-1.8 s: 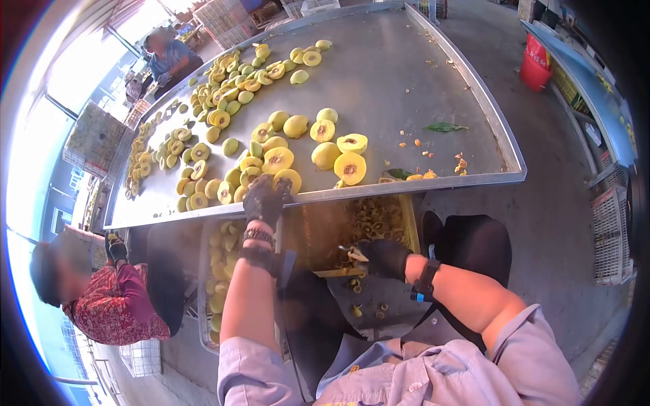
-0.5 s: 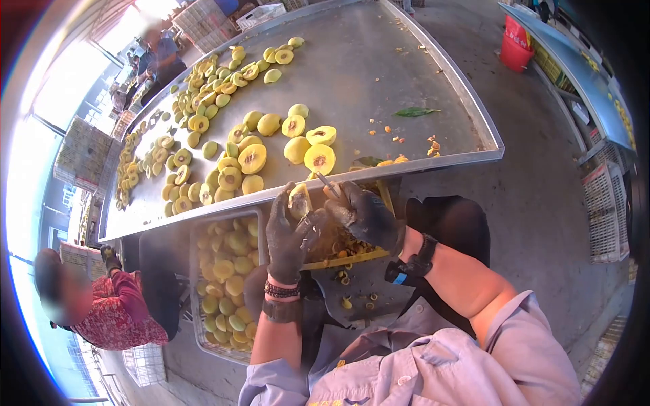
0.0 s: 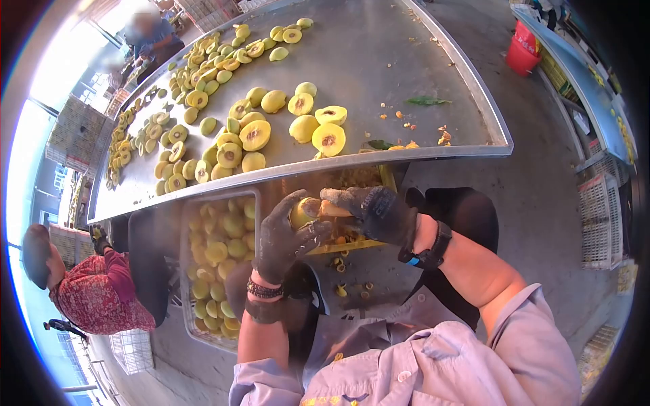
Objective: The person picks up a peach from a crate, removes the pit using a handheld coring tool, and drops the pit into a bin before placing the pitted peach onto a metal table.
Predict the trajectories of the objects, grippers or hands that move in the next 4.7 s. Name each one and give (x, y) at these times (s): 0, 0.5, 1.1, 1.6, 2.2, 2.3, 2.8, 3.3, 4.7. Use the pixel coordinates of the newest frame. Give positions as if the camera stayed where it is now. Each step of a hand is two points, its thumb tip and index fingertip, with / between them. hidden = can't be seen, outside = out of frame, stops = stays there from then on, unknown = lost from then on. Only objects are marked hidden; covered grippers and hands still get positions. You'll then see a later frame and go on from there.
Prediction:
wooden-handled coring tool: (331, 208) (332, 216) (343, 217) (354, 224) (333, 223) (329, 222) (355, 209) (335, 205) (352, 197)
greenish-yellow peach half: (306, 212) (311, 222) (324, 224) (332, 228) (310, 227) (307, 225) (297, 210) (312, 210) (292, 208)
left hand: (326, 227)/(308, 197) (328, 234)/(314, 213) (340, 234)/(324, 215) (339, 236)/(329, 216) (306, 212)/(302, 202) (302, 210)/(298, 201) (286, 194)/(286, 186) (300, 192)/(301, 185) (304, 210)/(279, 186)
right hand: (348, 215)/(327, 192) (354, 217)/(334, 201) (358, 219)/(347, 206) (359, 234)/(352, 221) (351, 236)/(342, 220) (348, 233)/(340, 219) (360, 216)/(357, 210) (345, 221)/(338, 200) (353, 212)/(355, 198)

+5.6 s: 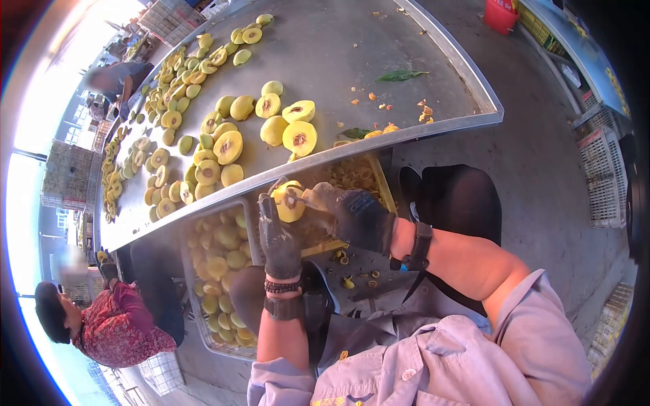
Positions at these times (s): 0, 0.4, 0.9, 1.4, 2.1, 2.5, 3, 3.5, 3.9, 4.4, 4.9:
wooden-handled coring tool: (308, 199) (314, 209) (319, 215) (326, 212) (324, 215) (325, 214) (324, 213) (329, 215) (316, 220) (307, 226) (291, 227)
greenish-yellow peach half: (288, 201) (293, 208) (296, 210) (304, 206) (307, 207) (310, 206) (307, 201) (319, 195) (307, 196) (295, 201) (286, 198)
left hand: (290, 207)/(281, 186) (296, 214)/(275, 190) (277, 205)/(265, 192) (284, 200)/(283, 186) (289, 193)/(300, 195) (296, 194)/(304, 192) (296, 192)/(303, 193) (312, 191)/(306, 181) (294, 188)/(307, 190) (279, 192)/(296, 196) (273, 191)/(285, 194)
right hand: (317, 215)/(318, 198) (325, 222)/(322, 207) (325, 236)/(322, 212) (327, 232)/(325, 208) (328, 234)/(324, 219) (333, 235)/(330, 219) (329, 234)/(323, 218) (326, 232)/(331, 235) (317, 236)/(321, 240) (305, 238)/(307, 240) (293, 237)/(293, 241)

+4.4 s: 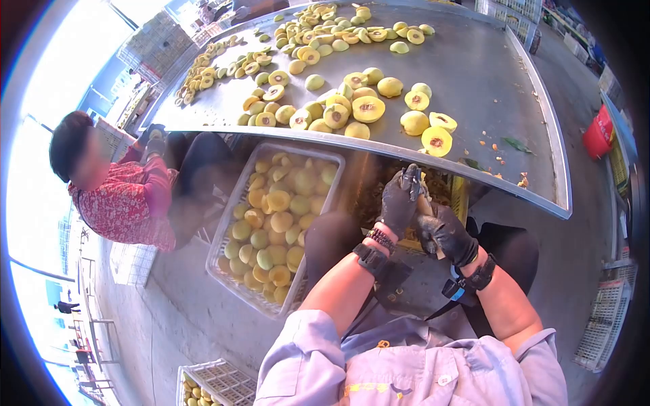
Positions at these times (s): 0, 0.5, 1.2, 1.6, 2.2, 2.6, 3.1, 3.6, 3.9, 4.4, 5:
wooden-handled coring tool: (426, 207) (417, 200) (418, 192) (431, 191) (422, 230) (409, 232) (421, 234) (420, 234) (415, 229) (415, 236) (412, 235)
greenish-yellow peach half: (420, 184) (413, 177) (413, 171) (351, 159) hidden hidden hidden hidden hidden hidden hidden
left hand: (415, 169)/(421, 181) (409, 165)/(412, 174) (413, 160)/(416, 169) (339, 143)/(344, 151) (284, 198)/(266, 190) (296, 189)/(285, 183) (307, 195)/(302, 180) (316, 222)/(320, 207) (313, 218)/(316, 211) (298, 209)/(293, 205) (249, 226)/(234, 222)
right hand: (420, 216)/(416, 219) (414, 209)/(409, 212) (418, 204)/(416, 207) (418, 208)/(417, 206) (419, 239)/(425, 229) (412, 245)/(414, 231) (425, 245)/(427, 234) (422, 247)/(420, 230) (415, 241)/(414, 224) (421, 252)/(420, 239) (411, 247)/(413, 233)

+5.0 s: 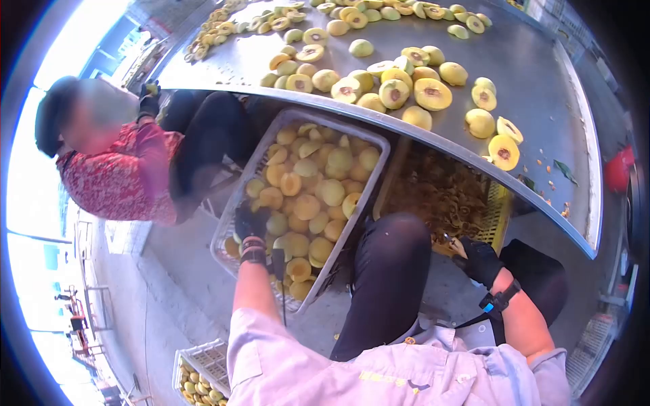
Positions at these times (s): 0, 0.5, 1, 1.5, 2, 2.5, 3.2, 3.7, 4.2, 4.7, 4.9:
wooden-handled coring tool: (457, 247) (463, 237) (564, 215) (549, 209) (514, 210) (497, 219) (520, 229) (509, 231) (469, 241) (463, 237) (461, 252)
round yellow peach half: (504, 152) (504, 152) (517, 157) (538, 185) (498, 184) (487, 189) (504, 196) (462, 156) (284, 191) hidden hidden
left hand: (265, 209)/(246, 202) (298, 150)/(297, 137) (523, 161)/(511, 143) (542, 174)/(541, 167) (497, 185)/(490, 161) (487, 177)/(478, 158) (507, 186)/(502, 177) (457, 151)/(446, 127) (295, 197)/(281, 179) (326, 210)/(320, 206) (333, 186)/(324, 179)
right hand: (454, 260)/(457, 244) (467, 254)/(469, 236) (558, 222)/(565, 208) (546, 222)/(550, 206) (508, 229)/(515, 214) (492, 234)/(501, 214) (511, 246)/(506, 244) (503, 251)/(497, 243) (468, 257)/(471, 244) (465, 255)/(468, 242) (465, 266)/(466, 252)

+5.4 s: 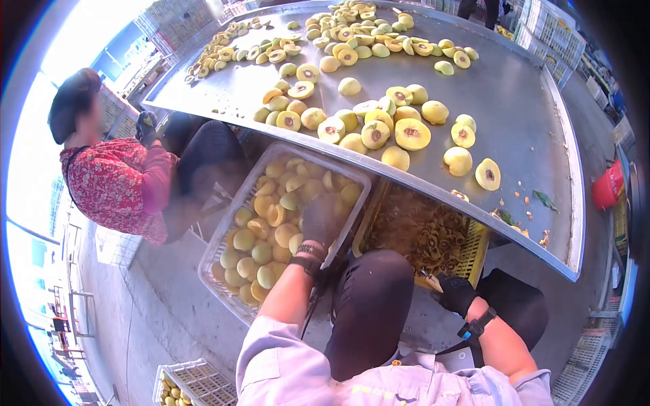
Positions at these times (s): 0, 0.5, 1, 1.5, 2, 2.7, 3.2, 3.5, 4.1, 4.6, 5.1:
wooden-handled coring tool: (434, 282) (430, 281) (430, 278) (450, 270) (547, 227) (516, 220) (517, 231) (499, 234) (478, 242) (481, 254) (476, 257)
large yellow peach half: (411, 133) (411, 133) (411, 133) (417, 118) (526, 205) (505, 214) (506, 218) (486, 217) (477, 225) (478, 235) (479, 233)
left hand: (337, 213)/(332, 191) (304, 193)/(297, 182) (306, 153)/(292, 142) (428, 151)/(420, 118) (519, 222)/(534, 200) (512, 199)/(511, 183) (511, 223)/(504, 195) (488, 226)/(492, 190) (479, 216)/(474, 197) (480, 223)/(474, 211) (479, 225)/(475, 216)
right hand: (432, 296)/(438, 283) (430, 294)/(436, 279) (437, 296)/(435, 282) (452, 285)/(456, 272) (547, 233)/(536, 227) (512, 213)/(503, 206) (516, 227)/(508, 215) (494, 249)/(506, 230) (476, 254)/(482, 241) (473, 270)/(480, 249) (468, 273)/(474, 254)

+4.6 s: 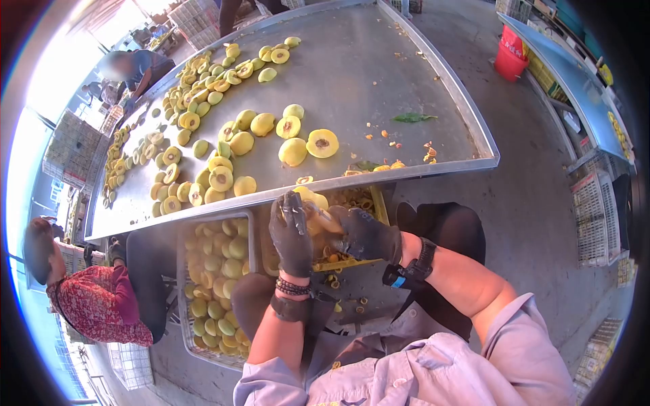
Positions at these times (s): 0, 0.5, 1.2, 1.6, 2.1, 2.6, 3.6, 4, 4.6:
wooden-handled coring tool: (328, 221) (327, 226) (336, 239) (342, 251) (338, 256) (336, 257) (333, 261) (335, 261) (327, 261)
large yellow peach half: (312, 208) (315, 206) (242, 208) (196, 299) (215, 325) (241, 333) hidden hidden hidden
left hand: (295, 201)/(293, 193) (303, 201)/(300, 195) (230, 212)/(230, 195) (200, 298)/(192, 293) (220, 324)/(210, 318) (238, 336)/(228, 327) (243, 330)/(236, 323) (249, 316)/(231, 303) (236, 282)/(223, 277)
right hand: (328, 240)/(325, 217) (327, 244)/(323, 225) (341, 251)/(340, 241) (354, 262)/(345, 246) (348, 267)/(337, 253) (351, 265)/(336, 252) (342, 271)/(330, 256) (345, 270)/(332, 256) (334, 272)/(323, 256)

